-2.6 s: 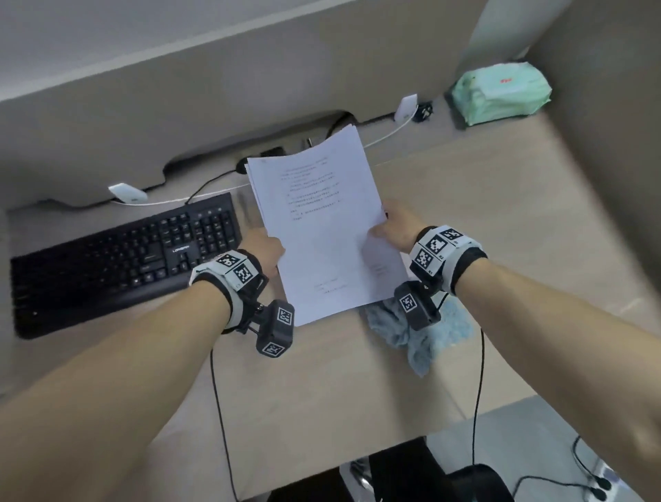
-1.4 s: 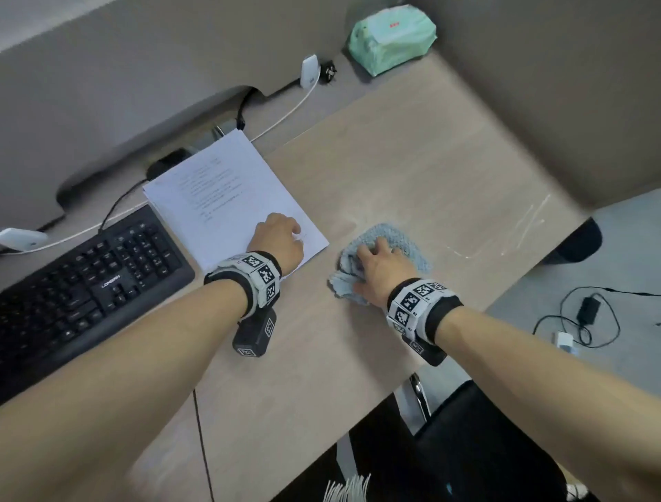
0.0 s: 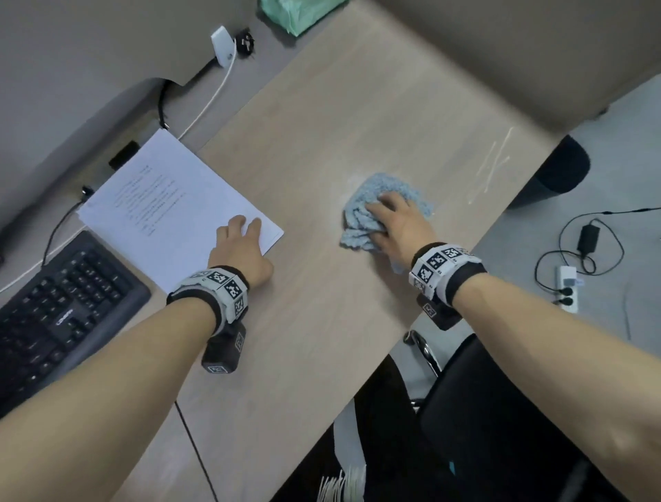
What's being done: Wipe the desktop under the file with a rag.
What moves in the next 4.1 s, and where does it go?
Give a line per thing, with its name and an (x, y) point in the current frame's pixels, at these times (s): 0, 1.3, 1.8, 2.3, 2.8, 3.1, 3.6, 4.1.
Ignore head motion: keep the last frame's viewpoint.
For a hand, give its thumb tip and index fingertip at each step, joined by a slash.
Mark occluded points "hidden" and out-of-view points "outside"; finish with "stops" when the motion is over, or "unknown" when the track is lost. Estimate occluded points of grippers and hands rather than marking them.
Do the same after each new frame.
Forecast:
light blue rag: (382, 212) (386, 310) (385, 252) (463, 214) (443, 211) (425, 196) (481, 148) (499, 133)
left hand: (259, 263)/(257, 224) (247, 322)/(252, 294) (251, 313)/(252, 289) (313, 249)/(313, 229) (332, 224)/(336, 200) (335, 215)/(337, 189) (371, 186)/(369, 161) (374, 183)/(371, 160)
right hand: (373, 234)/(369, 207) (380, 315)/(383, 287) (375, 252)/(382, 226) (460, 217)/(467, 193) (447, 216)/(450, 191) (414, 208)/(411, 183) (468, 173)/(464, 145) (484, 165)/(476, 131)

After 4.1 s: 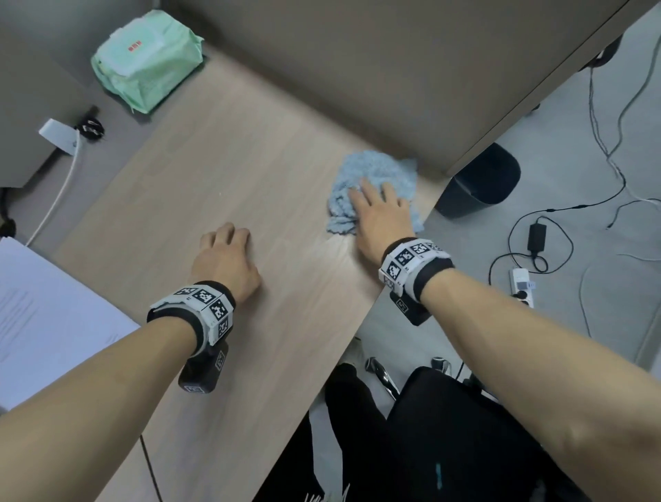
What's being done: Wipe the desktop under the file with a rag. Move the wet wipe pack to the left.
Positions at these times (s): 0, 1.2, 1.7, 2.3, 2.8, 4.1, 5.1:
light blue rag: (374, 193) (314, 220) (319, 178) (247, 163) (274, 96) (254, 121) (241, 78)
green wet wipe pack: (147, 60) (147, 60) (147, 60) (147, 60) (147, 60) (147, 60) (162, 58)
left hand: (246, 265)/(246, 236) (242, 269)/(244, 233) (207, 258)/(201, 226) (166, 247)/(158, 224) (170, 220)/(142, 206) (144, 201)/(120, 187) (162, 83)/(115, 43)
right hand: (367, 224)/(355, 189) (314, 261)/(292, 230) (304, 217)/(293, 174) (235, 213)/(220, 165) (264, 147)/(251, 93) (247, 163)/(229, 122) (240, 117)/(221, 84)

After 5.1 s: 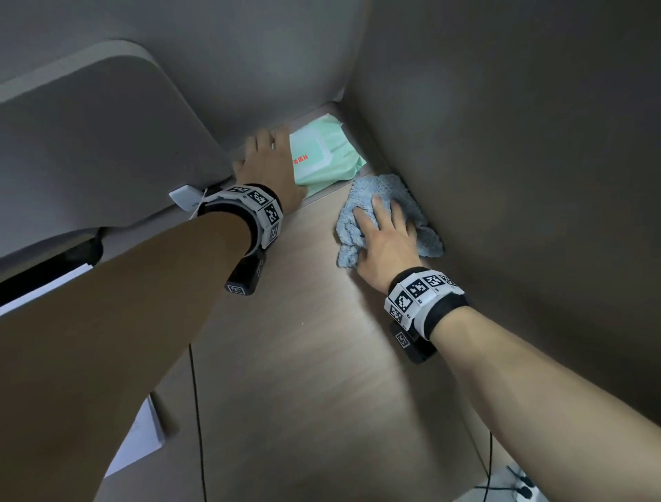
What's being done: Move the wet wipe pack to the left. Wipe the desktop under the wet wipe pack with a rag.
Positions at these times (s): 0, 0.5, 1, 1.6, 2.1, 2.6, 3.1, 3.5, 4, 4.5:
light blue rag: (382, 217) (369, 197) (335, 164) (336, 158) (342, 200) (379, 221) (379, 220) (382, 219) (309, 337) (283, 386)
green wet wipe pack: (315, 155) (244, 243) (177, 265) (184, 262) (186, 269) (270, 206) (315, 149) (308, 154) stops
left hand: (305, 191)/(282, 137) (237, 269)/(215, 230) (170, 291)/(143, 256) (188, 298)/(153, 251) (188, 295)/(156, 260) (270, 237)/(235, 195) (309, 177)/(288, 124) (266, 229)/(246, 186) (188, 353)/(198, 317) (162, 362)/(167, 330)
right hand: (361, 254)/(359, 210) (345, 230)/(350, 185) (313, 208)/(308, 163) (315, 192)/(313, 152) (328, 241)/(313, 197) (362, 258)/(353, 216) (363, 262)/(354, 216) (364, 261)/(355, 213) (298, 385)/(278, 337) (254, 436)/(255, 377)

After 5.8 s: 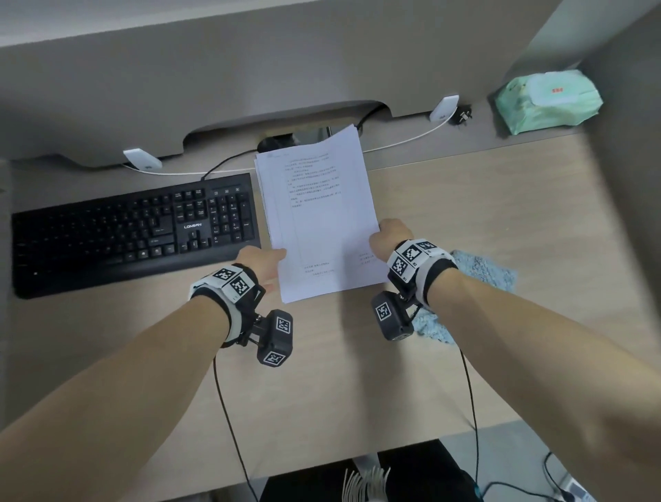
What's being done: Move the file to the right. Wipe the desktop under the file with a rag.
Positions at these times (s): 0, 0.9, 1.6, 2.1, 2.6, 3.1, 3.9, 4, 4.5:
stack of white printed papers: (320, 215) (518, 206) (538, 208) (561, 207) stops
light blue rag: (463, 290) (463, 290) (463, 290) (463, 290) (437, 286) (379, 195) (295, 249) (308, 228) (306, 244)
left hand: (285, 251)/(279, 259) (510, 204)/(516, 200) (530, 201)/(539, 198) (419, 209)/(417, 199) (332, 248)/(325, 216) (328, 248)/(327, 212) (226, 300)/(225, 288) (200, 307)/(197, 293) (182, 326)/(170, 299)
right hand: (382, 240)/(376, 242) (625, 244)/(610, 237) (644, 231)/(639, 218) (513, 252)/(521, 254) (420, 300)/(424, 265) (371, 227)/(359, 193) (303, 278)/(278, 250) (310, 250)/(292, 221) (310, 269)/(284, 242)

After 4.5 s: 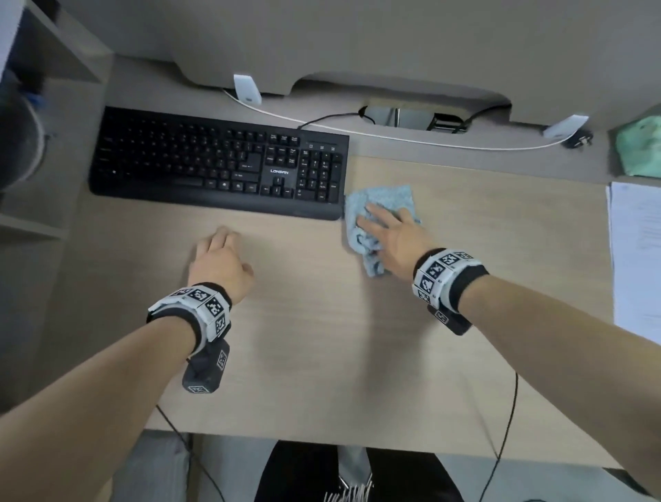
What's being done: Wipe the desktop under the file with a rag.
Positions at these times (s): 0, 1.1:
light blue rag: (380, 225) (102, 297)
left hand: (242, 267)/(236, 238) (60, 363)/(59, 364)
right hand: (379, 250)/(360, 215) (108, 311)/(94, 279)

